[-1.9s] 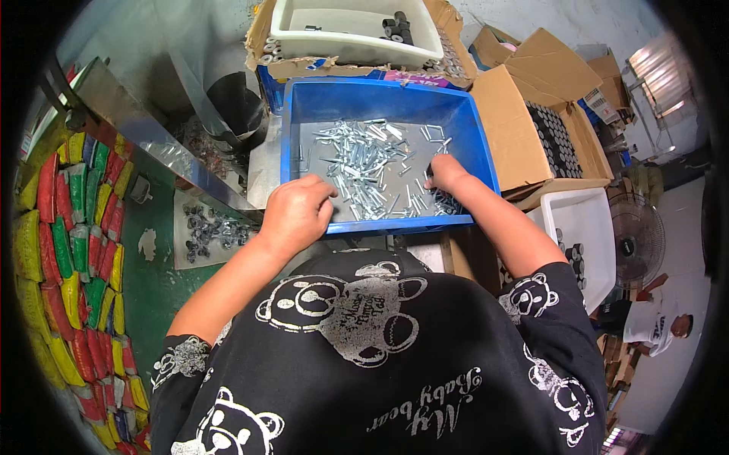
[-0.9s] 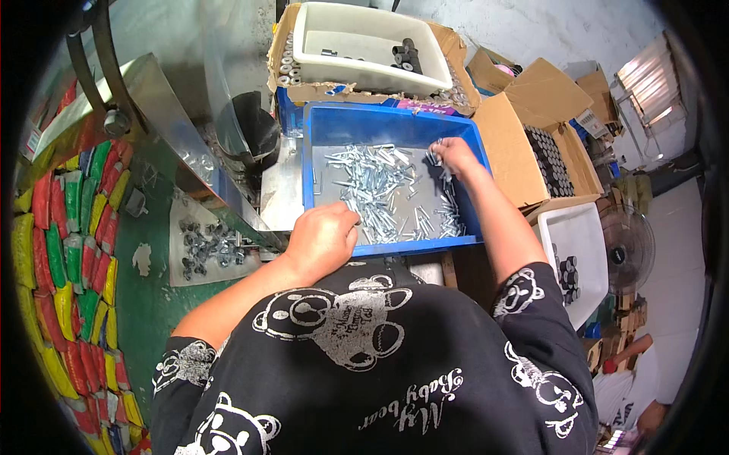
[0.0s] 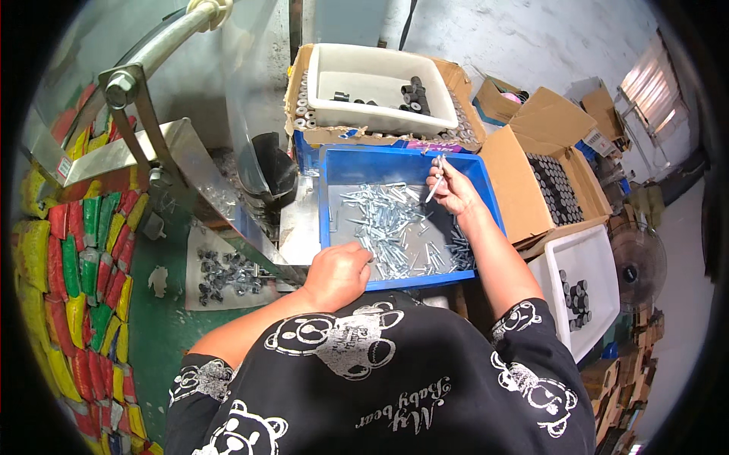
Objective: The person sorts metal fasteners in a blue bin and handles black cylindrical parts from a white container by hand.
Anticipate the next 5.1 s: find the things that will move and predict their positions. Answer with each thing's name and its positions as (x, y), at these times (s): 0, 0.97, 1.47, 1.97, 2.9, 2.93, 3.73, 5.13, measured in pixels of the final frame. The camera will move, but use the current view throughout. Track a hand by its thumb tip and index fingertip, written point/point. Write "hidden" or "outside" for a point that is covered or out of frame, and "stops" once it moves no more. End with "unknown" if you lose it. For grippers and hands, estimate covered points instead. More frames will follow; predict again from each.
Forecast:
bunch of silver screws and hex key: (437, 179) (369, 171) (323, 167) (292, 168) hidden hidden hidden hidden
black cylindrical parts: hidden hidden hidden hidden (565, 296) (564, 296) (586, 277) (540, 317)
left hand: (364, 266)/(366, 262) (367, 267)/(370, 261) (367, 267)/(370, 262) (364, 265)/(367, 261) (349, 189)/(350, 189) (347, 190)/(349, 189) (363, 187)/(364, 187) (289, 324)/(290, 327)
right hand: (442, 157)/(436, 163) (360, 211)/(361, 208) (329, 150)/(316, 161) (294, 151)/(290, 154) (559, 306)/(561, 299) (558, 305)/(560, 298) (594, 265)/(586, 266) (542, 293)/(537, 293)

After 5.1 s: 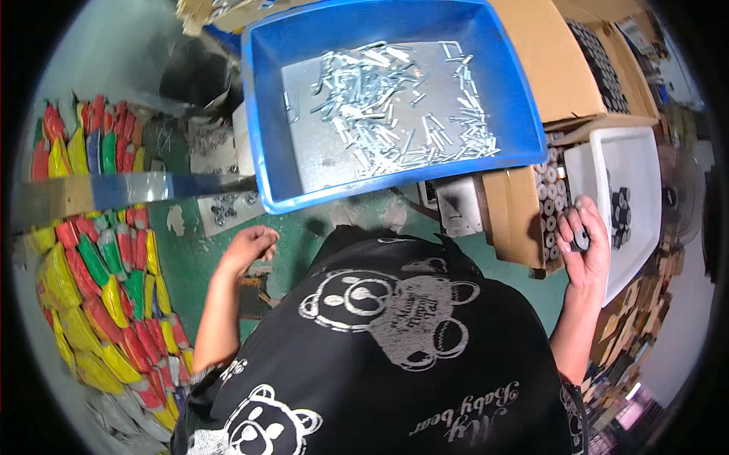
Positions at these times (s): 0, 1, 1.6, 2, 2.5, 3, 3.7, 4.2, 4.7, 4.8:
black cylindrical parts: (580, 240) (608, 48) outside outside outside hidden hidden hidden hidden hidden
left hand: (275, 240)/(278, 243) (271, 221)/(282, 210) (299, 162)/(303, 148) (307, 167)/(309, 153) (329, 162)/(330, 150) (348, 119)/(347, 106) (325, 159)/(323, 152) (308, 159)/(315, 148) (282, 145)/(285, 133) (272, 148)/(279, 135)
right hand: (587, 206)/(580, 204) (606, 50)/(603, 45) (548, 18)/(547, 19) (557, 15)/(558, 12) outside outside (214, 93)/(215, 87) (224, 94)/(212, 98) (430, 91)/(429, 81) (426, 90)/(425, 81)

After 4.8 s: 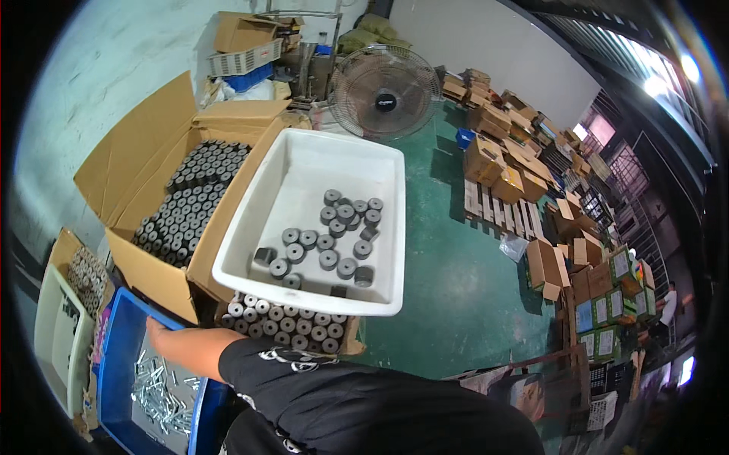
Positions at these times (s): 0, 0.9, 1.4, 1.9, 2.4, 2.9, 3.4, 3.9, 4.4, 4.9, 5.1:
bunch of silver screws and hex key: hidden (153, 342) (161, 340) (169, 337) (113, 414) hidden hidden hidden hidden hidden hidden
black cylindrical parts: hidden hidden hidden hidden hidden hidden (324, 218) (323, 205) (257, 192) (205, 182) (105, 214)
right hand: (180, 352)/(176, 343) (154, 346)/(151, 343) (176, 338)/(172, 326) (176, 339)/(174, 335) (120, 419)/(125, 419) (112, 438)/(105, 431) (318, 223)/(325, 216) (319, 190)/(317, 194) (232, 167)/(230, 164) (187, 181)/(193, 181) (88, 213)/(92, 214)

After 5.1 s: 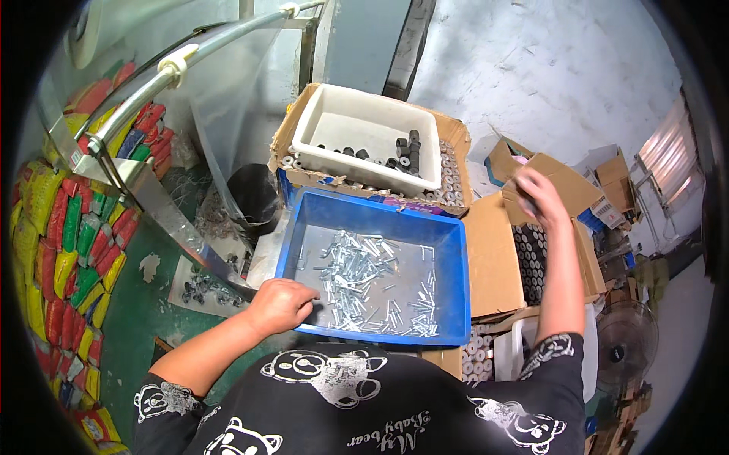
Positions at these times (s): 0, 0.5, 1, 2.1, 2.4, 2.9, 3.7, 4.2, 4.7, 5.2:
black cylindrical parts: (525, 199) (405, 149) (358, 141) hidden hidden hidden hidden hidden hidden hidden
left hand: (309, 303)/(314, 297) (315, 305)/(317, 301) (323, 304)/(321, 300) (312, 301)/(317, 292) (298, 297)/(301, 289) (296, 281)/(302, 276) (199, 329)/(194, 325) (169, 377)/(166, 378) (162, 370)/(158, 372) (180, 328)/(175, 324)
right hand: (523, 181)/(516, 179) (413, 155)/(415, 156) (364, 149)/(356, 131) (297, 239)/(287, 226) (329, 292)/(329, 287) (323, 307)/(327, 306) (381, 290)/(386, 284) (393, 285)/(396, 280) stops

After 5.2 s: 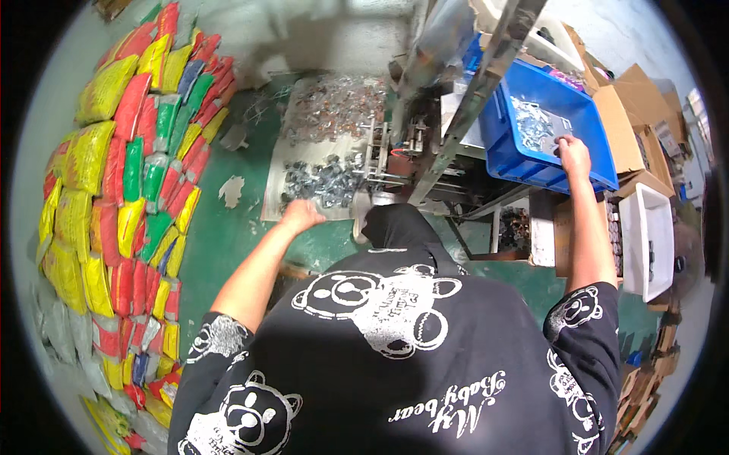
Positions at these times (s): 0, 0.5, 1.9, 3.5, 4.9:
bunch of silver screws and hex key: hidden hidden (567, 147) (539, 128) (444, 58)
left hand: (324, 221)/(313, 220) (367, 227)/(366, 225) (536, 146)/(535, 145) (537, 143)/(534, 143) (532, 146)/(530, 143)
right hand: (561, 140)/(558, 139) (555, 146)/(550, 144) (567, 159)/(565, 150) (541, 134)/(542, 133) (444, 59)/(441, 57)

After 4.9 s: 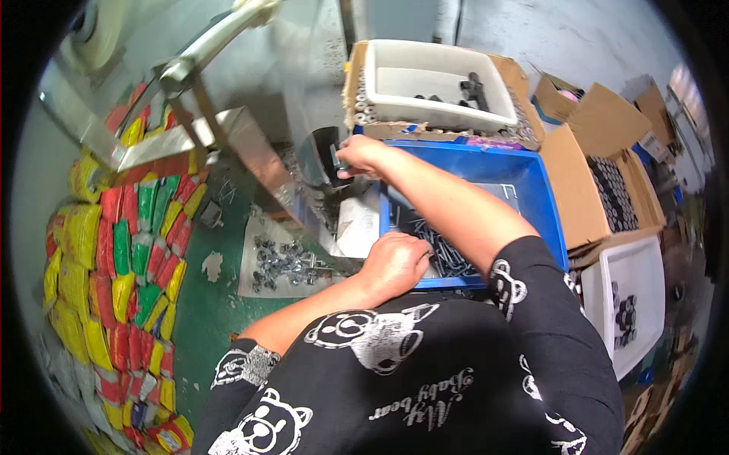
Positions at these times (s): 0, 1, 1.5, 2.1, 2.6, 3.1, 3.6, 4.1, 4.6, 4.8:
black cylindrical parts: hidden (610, 313) (621, 199) (614, 225) (510, 77) (463, 88) hidden hidden hidden hidden
right hand: (336, 163)/(336, 157) (605, 317)/(609, 313) (619, 204)/(623, 202) (615, 230)/(618, 226) (506, 82)/(510, 79) (468, 88)/(472, 85) (336, 177)/(331, 171) (364, 173)/(347, 164) (486, 266)/(495, 249) (482, 265)/(489, 246)

